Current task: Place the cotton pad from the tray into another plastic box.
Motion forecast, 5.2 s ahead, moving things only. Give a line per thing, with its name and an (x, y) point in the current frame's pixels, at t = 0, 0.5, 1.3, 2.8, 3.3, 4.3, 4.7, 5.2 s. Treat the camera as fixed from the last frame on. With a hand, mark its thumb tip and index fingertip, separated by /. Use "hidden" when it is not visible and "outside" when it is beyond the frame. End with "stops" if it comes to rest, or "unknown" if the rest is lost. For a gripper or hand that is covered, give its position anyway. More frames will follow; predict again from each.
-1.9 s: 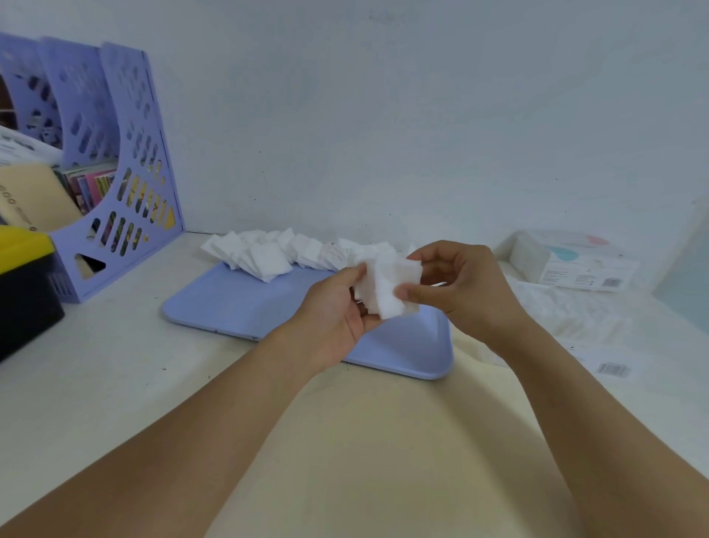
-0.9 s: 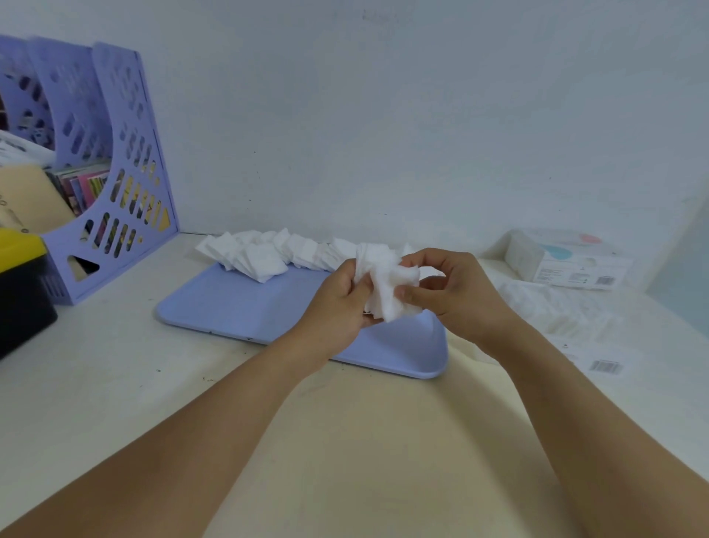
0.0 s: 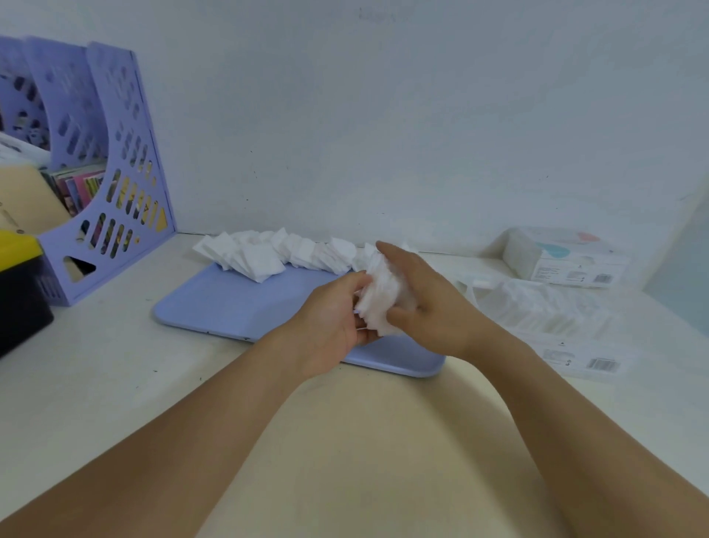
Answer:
stack of white cotton pads: (380, 295) (370, 279) (364, 273) (389, 289) (391, 291) (475, 251) (493, 287) (499, 289)
left hand: (370, 280)/(389, 284) (360, 277)/(382, 274) (348, 249)/(352, 234) (370, 233)/(379, 241) (411, 279)/(392, 252) (429, 277)/(412, 243) (514, 322)/(499, 272) (509, 341)/(499, 321)
right hand: (390, 309)/(376, 249) (366, 309)/(369, 244) (350, 305)/(358, 253) (369, 272)/(378, 242) (421, 228)/(382, 250) (464, 239)/(474, 254) (485, 268)/(485, 289) (503, 270)/(508, 289)

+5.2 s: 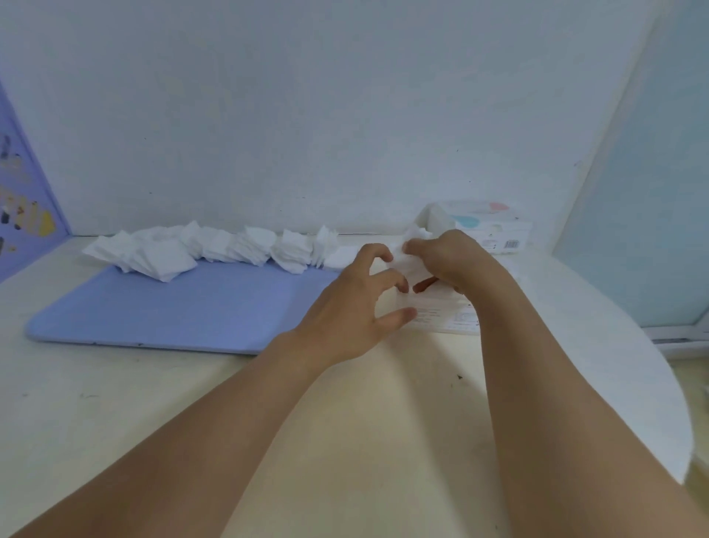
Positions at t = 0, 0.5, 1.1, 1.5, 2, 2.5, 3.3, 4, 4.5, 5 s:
stack of white cotton pads: (410, 263) (409, 297) hidden hidden hidden hidden hidden hidden hidden hidden
stack of white cotton pads: (145, 255) (145, 255) (145, 255) (145, 255) (145, 255) (145, 255) (145, 255) (146, 246) (154, 244) (271, 261)
left hand: (415, 312)/(407, 295) (417, 314)/(387, 313) (418, 310)/(389, 318) (416, 310)/(388, 318) (405, 307)/(396, 305) (406, 305)/(407, 283) (116, 256)/(69, 236) (141, 244)/(132, 241) (143, 247)/(145, 253) (251, 249)/(263, 241)
right hand: (410, 244)/(418, 262) (402, 272)/(414, 271) (405, 279)/(417, 272) (393, 273)/(412, 280) (382, 264)/(412, 276) (379, 250)/(378, 287) (182, 268)/(178, 249) (128, 287)/(164, 268) (148, 270)/(169, 260) (281, 272)/(288, 259)

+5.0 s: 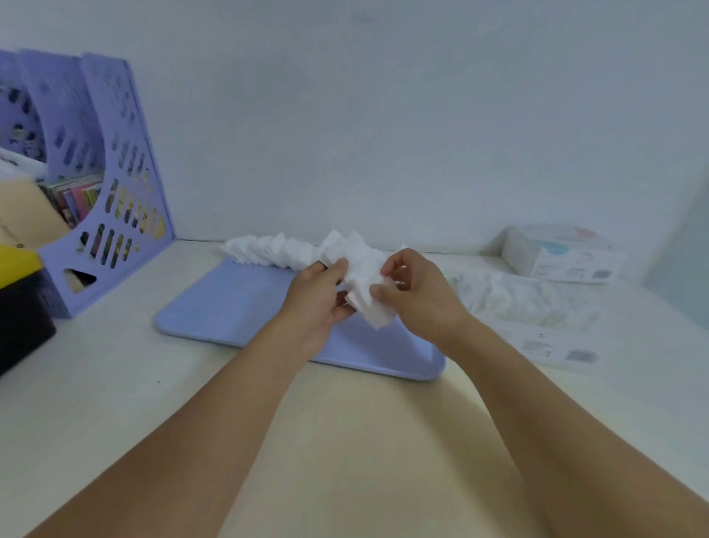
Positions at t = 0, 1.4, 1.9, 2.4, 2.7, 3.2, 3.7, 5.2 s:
stack of white cotton pads: (360, 277) (401, 278) (407, 278) (404, 281) (406, 281) (407, 284) (400, 279) (412, 275)
left hand: (345, 264)/(354, 257) (366, 260)/(379, 261) (374, 264)/(391, 261) (373, 266)/(388, 276) (372, 268)/(384, 275) (380, 266)/(393, 270) (375, 264)/(385, 266) (403, 282)/(403, 281)
right hand: (373, 289)/(380, 277) (413, 289)/(408, 258) (416, 285)/(406, 258) (413, 289)/(419, 256) (420, 288)/(424, 258) (416, 291)/(418, 262) (413, 292)/(420, 270) (422, 283)/(413, 258)

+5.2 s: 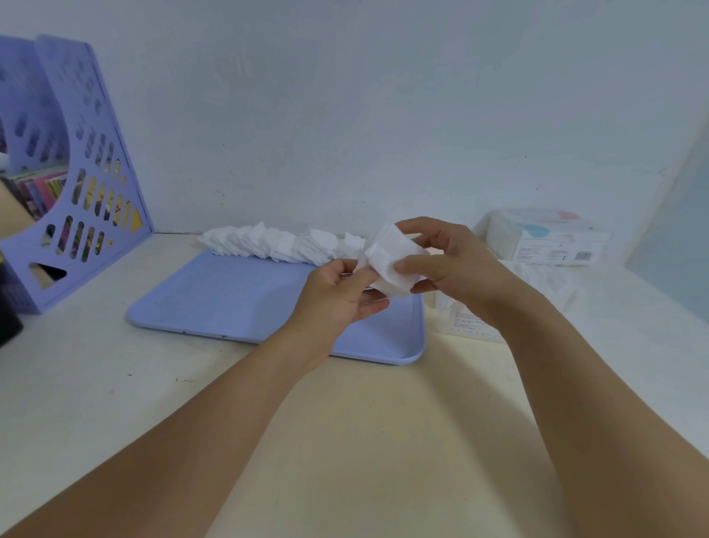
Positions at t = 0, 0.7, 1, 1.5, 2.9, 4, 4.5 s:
stack of white cotton pads: (391, 260) (386, 262) (383, 264) (382, 261) (393, 268) (611, 222) (543, 251)
left hand: (380, 266)/(381, 266) (372, 265)/(383, 264) (372, 266)/(384, 264) (365, 272)/(374, 274) (386, 264)/(377, 244) (500, 323)/(478, 297) (479, 291)/(464, 242)
right hand: (399, 267)/(390, 242) (400, 247)/(396, 235) (396, 247)/(393, 233) (415, 220)/(414, 208) (374, 244)/(370, 265) (607, 206)/(624, 228) (553, 241)/(557, 261)

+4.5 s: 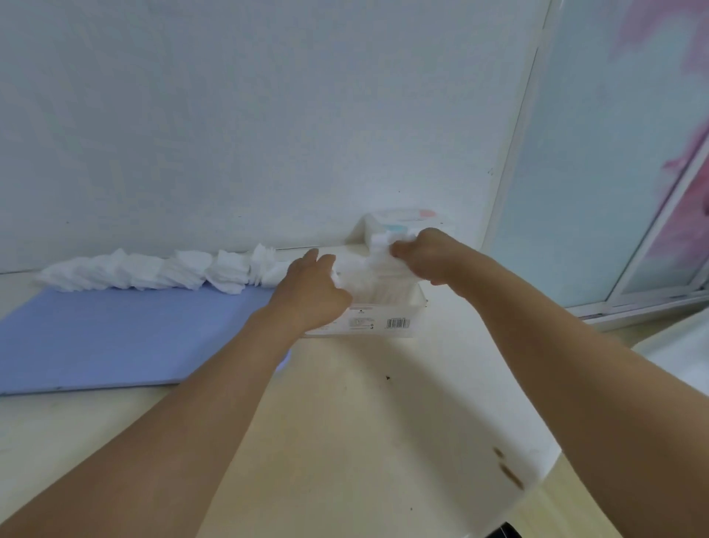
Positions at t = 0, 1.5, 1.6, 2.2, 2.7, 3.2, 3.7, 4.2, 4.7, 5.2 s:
stack of white cotton pads: (390, 251) (382, 246) (389, 245) (398, 291) (397, 290) (396, 287) (395, 297) hidden hidden hidden
left hand: (343, 292)/(330, 249) (379, 289)/(364, 276) (374, 287)/(362, 269) (382, 285)/(361, 271) (380, 279)/(356, 264) (372, 279)/(352, 266) (373, 279)/(354, 240) (343, 279)/(332, 251) (193, 300)/(207, 292) (210, 299)/(216, 298)
right hand: (393, 242)/(401, 258) (389, 242)/(375, 249) (392, 232)/(387, 243) (389, 277)/(391, 263) (387, 276)/(393, 271) (386, 276)/(393, 271) (389, 260)/(390, 258) (363, 275)/(386, 278) (230, 241)/(263, 241) (268, 284)/(269, 273)

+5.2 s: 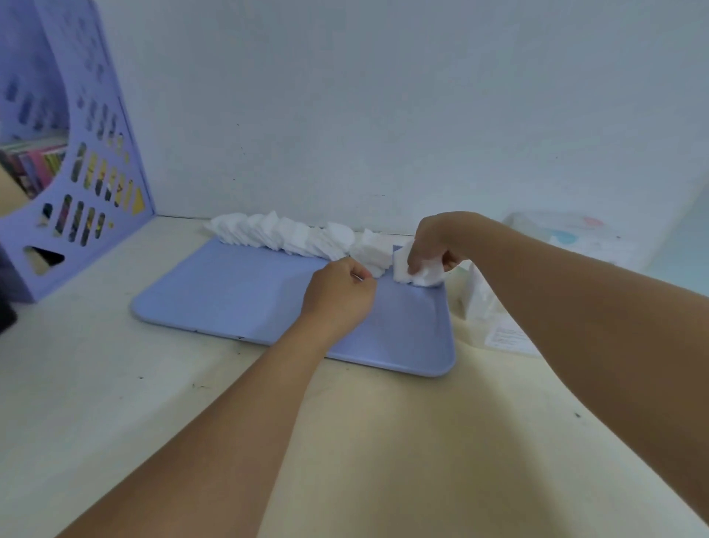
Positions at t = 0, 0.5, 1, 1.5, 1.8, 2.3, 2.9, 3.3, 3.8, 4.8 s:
small bunch of white cotton pads: (418, 267) (428, 279) (404, 267) (424, 275) (424, 273) (431, 248) (421, 274) (423, 277) (420, 272) (402, 271)
left hand: (366, 277)/(370, 277) (369, 274)/(361, 264) (423, 256)/(422, 262) (424, 251)/(429, 262) (418, 254)/(433, 259) (398, 259)/(392, 252) (424, 290)/(433, 267) (424, 293)/(437, 264) (403, 254)/(428, 261) (380, 240)/(408, 253)
right hand: (416, 272)/(421, 261) (419, 288)/(428, 274) (385, 244)/(404, 262) (420, 251)/(427, 270) (427, 252)/(440, 248) (467, 251)/(453, 229) (431, 276)/(420, 260) (411, 283)/(419, 224) (411, 291)/(424, 214) (405, 284)/(414, 244)

